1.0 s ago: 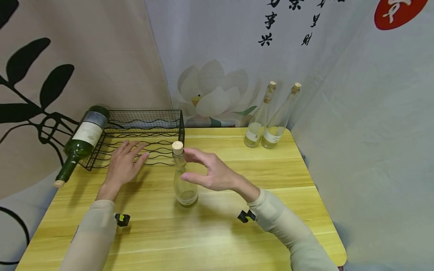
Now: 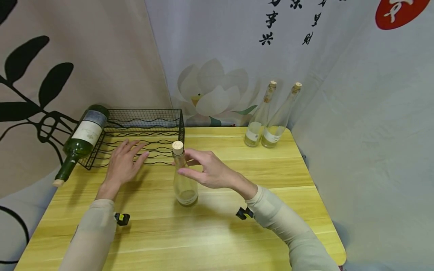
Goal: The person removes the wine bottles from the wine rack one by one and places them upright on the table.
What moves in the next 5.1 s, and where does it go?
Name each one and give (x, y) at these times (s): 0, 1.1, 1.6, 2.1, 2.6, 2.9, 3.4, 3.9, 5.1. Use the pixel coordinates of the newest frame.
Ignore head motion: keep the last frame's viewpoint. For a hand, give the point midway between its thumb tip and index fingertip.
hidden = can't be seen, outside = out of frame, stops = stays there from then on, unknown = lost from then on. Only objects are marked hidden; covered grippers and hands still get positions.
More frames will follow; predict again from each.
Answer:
clear glass bottle with cork: (184, 182) (196, 175) (212, 157) (227, 136) (235, 124) (237, 122) (238, 121) stops
right hand: (172, 166) (187, 156) (207, 138) (224, 115) (234, 101) (235, 98) (237, 97) (237, 97) (240, 95)

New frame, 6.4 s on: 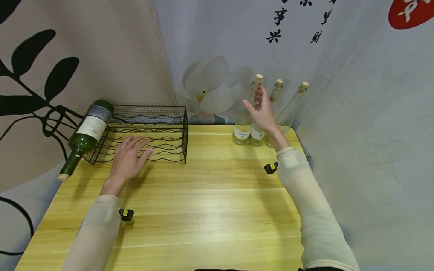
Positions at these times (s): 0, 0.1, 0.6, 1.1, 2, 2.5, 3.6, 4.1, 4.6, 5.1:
left hand: (146, 144) (147, 144) (146, 144) (147, 144) (147, 144) (147, 144) (146, 143) (147, 144) (143, 143) (126, 143)
right hand: (248, 92) (248, 93) (251, 101) (242, 118) (194, 143) (181, 137) (178, 134) stops

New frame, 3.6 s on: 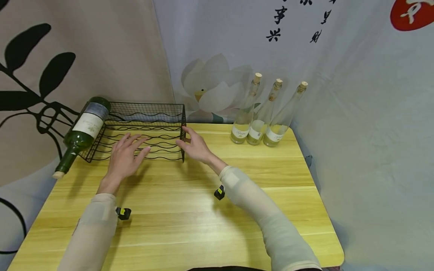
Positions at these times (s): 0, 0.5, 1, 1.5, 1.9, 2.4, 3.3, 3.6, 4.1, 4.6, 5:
left hand: (144, 142) (144, 142) (140, 141) (123, 141) (98, 141) (74, 144) (67, 150) (67, 150) (67, 152) (65, 154) (63, 153)

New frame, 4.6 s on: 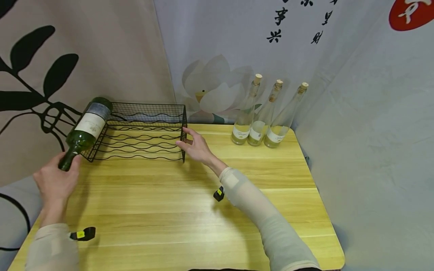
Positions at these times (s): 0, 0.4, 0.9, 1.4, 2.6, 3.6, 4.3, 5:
green wine bottle with white label: (86, 131) (86, 130) (83, 127) (76, 122) (72, 118) (113, 148) (143, 156) (159, 172)
left hand: (67, 153) (66, 153) (58, 142) (48, 127) (30, 118) (78, 133) (118, 144) (144, 158)

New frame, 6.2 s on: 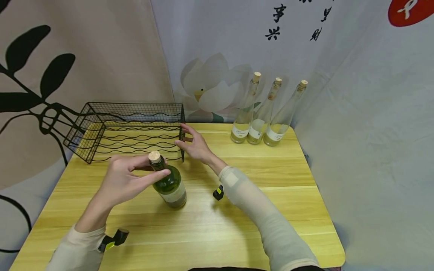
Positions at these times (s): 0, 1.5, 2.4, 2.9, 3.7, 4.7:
left hand: (162, 169) (165, 173) (165, 171) (153, 164) (115, 141) (114, 139)

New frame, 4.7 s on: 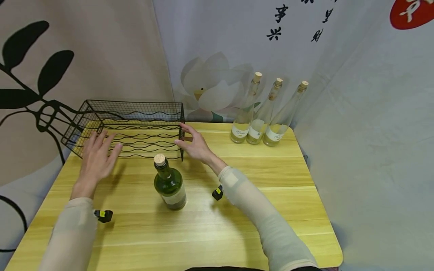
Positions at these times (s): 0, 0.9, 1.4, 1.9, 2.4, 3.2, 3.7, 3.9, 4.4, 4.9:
green wine bottle with white label: (170, 186) (170, 186) (170, 186) (170, 186) (170, 186) (171, 186) (180, 182) (188, 176) (204, 154) (214, 135)
right hand: (173, 131) (175, 134) (174, 143) (166, 161) (156, 172) (157, 174) (169, 164) (177, 159) (196, 135) (208, 113)

